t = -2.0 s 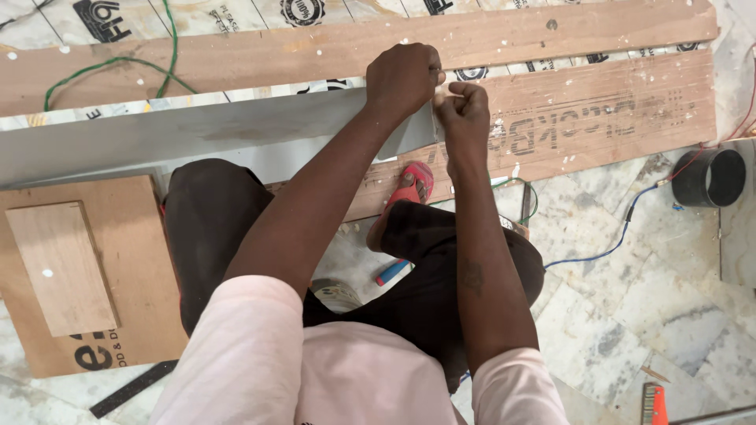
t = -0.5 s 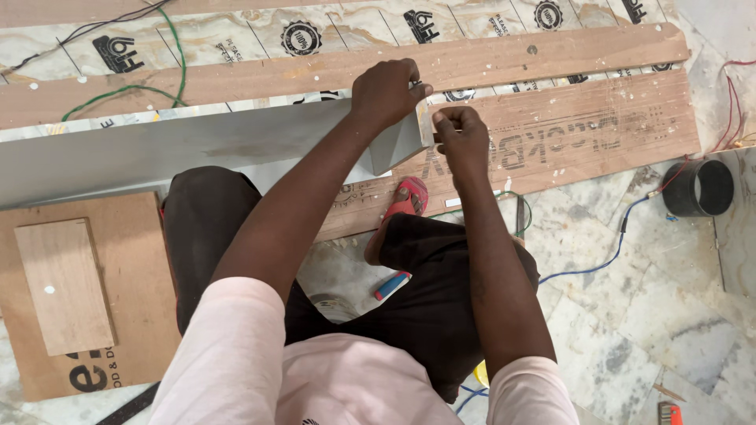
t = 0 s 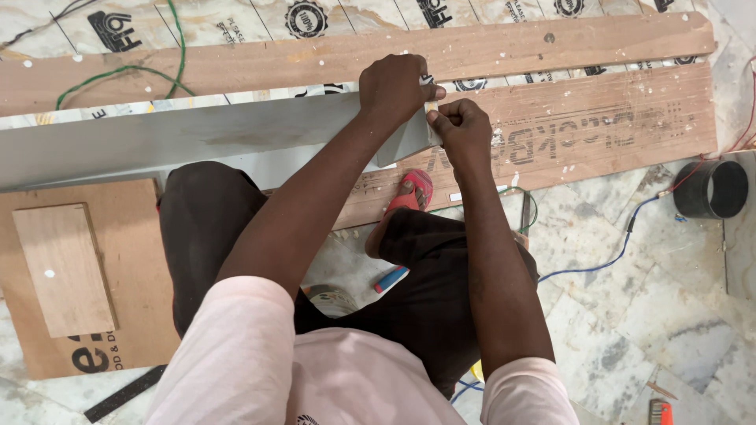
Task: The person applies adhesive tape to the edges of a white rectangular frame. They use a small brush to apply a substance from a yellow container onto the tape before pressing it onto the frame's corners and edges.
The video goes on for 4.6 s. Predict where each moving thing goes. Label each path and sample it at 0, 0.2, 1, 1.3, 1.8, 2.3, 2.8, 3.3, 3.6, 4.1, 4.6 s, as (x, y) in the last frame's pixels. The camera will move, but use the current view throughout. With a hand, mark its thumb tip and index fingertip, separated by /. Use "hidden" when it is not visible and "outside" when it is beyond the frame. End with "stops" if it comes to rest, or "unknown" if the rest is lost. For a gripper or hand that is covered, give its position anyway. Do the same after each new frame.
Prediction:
short marble-patterned edge strip: (431, 109) (430, 106) (426, 95) (422, 99) (425, 98) (425, 97) (429, 119) (433, 110) (435, 106) (439, 98) (433, 98)
left hand: (443, 96)/(419, 80) (442, 90)/(419, 81) (415, 84)/(414, 74) (409, 124)/(410, 96) (416, 138)/(418, 105) (416, 185)/(428, 160) (413, 133)/(427, 116) (444, 129)/(464, 93) (470, 123)/(472, 86) (442, 100)/(447, 55) (436, 111)/(439, 64)
right hand: (431, 114)/(438, 117) (431, 116)/(438, 118) (428, 113)/(441, 93) (425, 114)/(433, 92) (427, 116)/(432, 95) (426, 116)/(433, 93) (461, 110)/(457, 99) (468, 128)/(465, 98) (461, 129)/(472, 91) (459, 157)/(457, 130) (439, 162)/(439, 128)

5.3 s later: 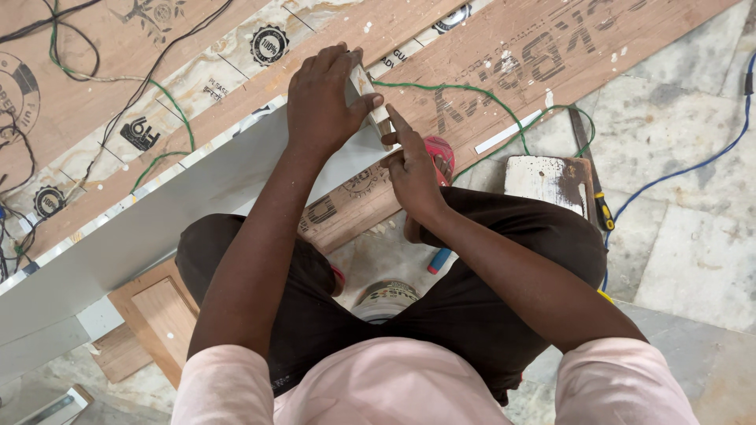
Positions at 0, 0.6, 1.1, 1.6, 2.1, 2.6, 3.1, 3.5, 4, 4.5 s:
short marble-patterned edge strip: (367, 92) (363, 95) (360, 107) (363, 106) (360, 105) (359, 104) (367, 109) (363, 103) (362, 100) (360, 97)
left hand: (379, 101)/(356, 52) (375, 99)/(344, 68) (363, 78)/(349, 82) (373, 103)/(348, 80) (349, 65)/(342, 87) (334, 64)/(336, 73) (371, 108)/(342, 79) (365, 87)/(343, 75) (361, 83)/(342, 73) (360, 82)/(341, 73)
right hand: (396, 163)/(391, 108) (394, 125)/(391, 111) (365, 141)/(372, 122) (377, 135)/(374, 124) (375, 136)/(373, 126) (376, 136)/(375, 126) (377, 113)/(385, 99) (371, 124)/(384, 97) (366, 114)/(384, 90) (361, 107)/(383, 83)

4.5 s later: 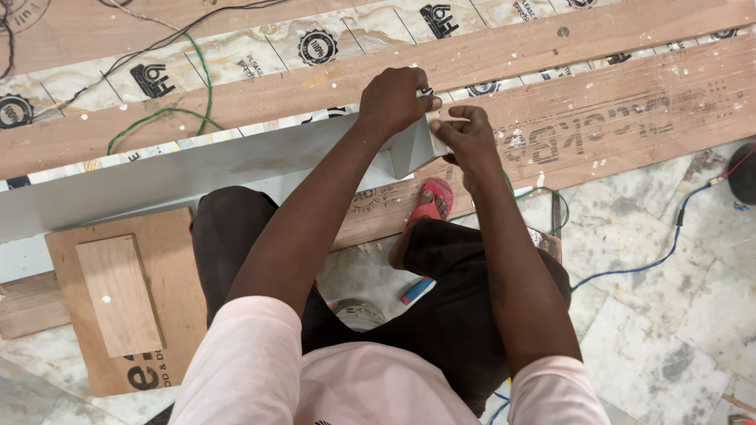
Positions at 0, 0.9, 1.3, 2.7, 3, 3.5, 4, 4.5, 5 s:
left hand: (439, 105)/(422, 91) (440, 105)/(422, 91) (438, 104)/(420, 89) (423, 81)/(412, 88) (432, 102)/(421, 89) (431, 88)/(418, 91) (438, 142)/(429, 67) (411, 63)/(409, 60) (422, 79)/(415, 72)
right hand: (435, 125)/(453, 113) (437, 131)/(457, 117) (454, 158)/(473, 136) (455, 138)/(450, 122) (463, 152)/(439, 117) (471, 161)/(442, 148) (476, 151)/(463, 140) (466, 125)/(480, 140) (427, 141)/(435, 135)

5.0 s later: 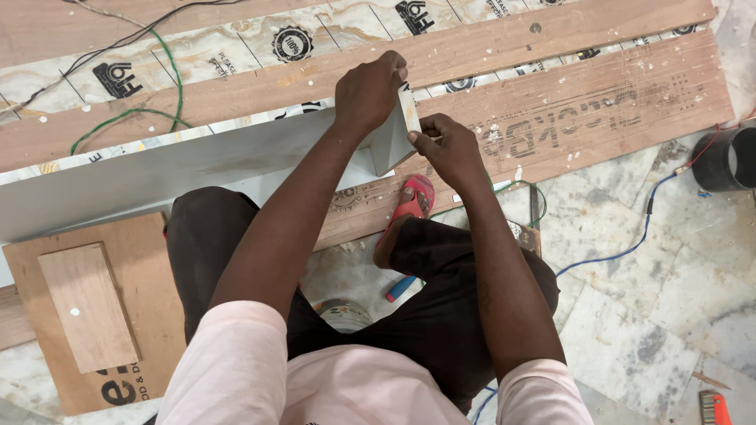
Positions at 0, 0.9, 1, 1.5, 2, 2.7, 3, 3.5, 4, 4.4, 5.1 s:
left hand: (406, 73)/(399, 66) (422, 103)/(406, 71) (423, 103)/(406, 70) (423, 100)/(406, 67) (414, 115)/(412, 65) (402, 68)/(402, 63) (391, 46)/(391, 65) (403, 53)/(385, 71) (420, 99)/(396, 89) (424, 94)/(395, 89) (424, 100)/(395, 83)
right hand: (413, 133)/(420, 128) (413, 136)/(422, 129) (414, 137)/(421, 129) (414, 135)/(421, 129) (413, 124)/(420, 128) (413, 129)/(421, 129) (435, 109)/(434, 111) (438, 99)/(443, 123) (407, 125)/(419, 114) (409, 117)/(417, 117) (407, 130)/(417, 119)

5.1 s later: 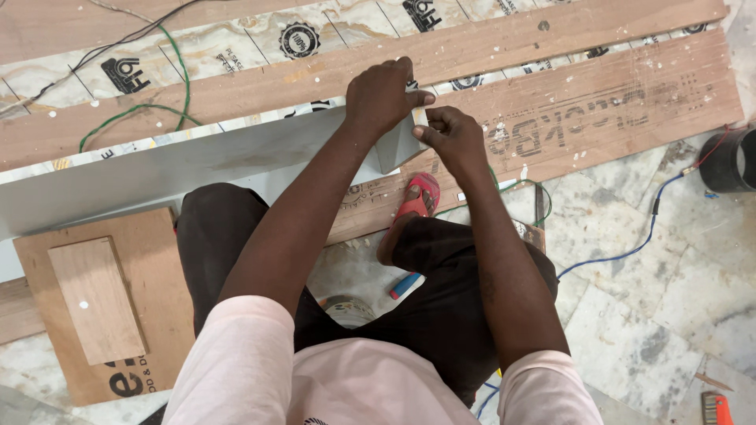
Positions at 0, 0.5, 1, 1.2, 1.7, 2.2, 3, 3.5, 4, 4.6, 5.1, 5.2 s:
left hand: (432, 101)/(403, 83) (431, 98)/(402, 79) (431, 97)/(402, 78) (430, 97)/(401, 77) (433, 98)/(401, 79) (429, 99)/(399, 78) (419, 105)/(404, 76) (417, 93)/(402, 81) (417, 107)/(400, 79) (409, 86)/(402, 82) stops

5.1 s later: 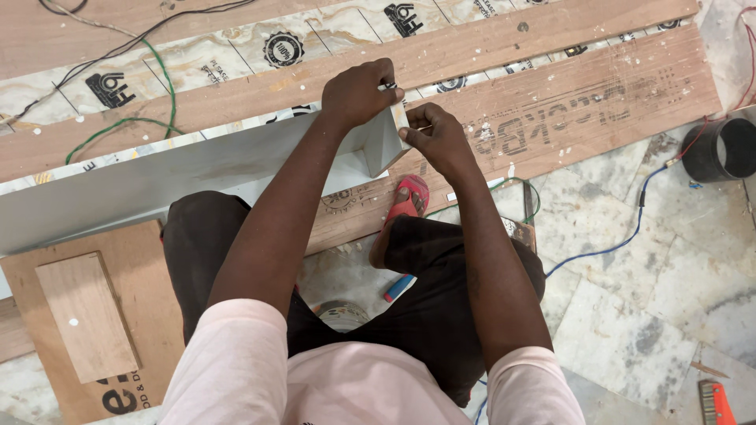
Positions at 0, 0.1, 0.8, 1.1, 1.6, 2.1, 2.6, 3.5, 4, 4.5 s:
left hand: (400, 96)/(385, 87) (395, 94)/(385, 87) (391, 80)/(387, 83) (402, 89)/(388, 88) (401, 84)/(385, 87) (397, 80)/(386, 87) (393, 79)/(384, 88) (390, 79)/(383, 86) (412, 126)/(390, 58) (371, 155)/(371, 168)
right hand: (401, 131)/(409, 121) (401, 131)/(409, 115) (409, 136)/(397, 114) (425, 133)/(402, 104) (429, 155)/(403, 112) (431, 148)/(405, 104) (425, 138)/(400, 92) (433, 144)/(403, 105) (449, 112)/(463, 122) (418, 127)/(411, 145)

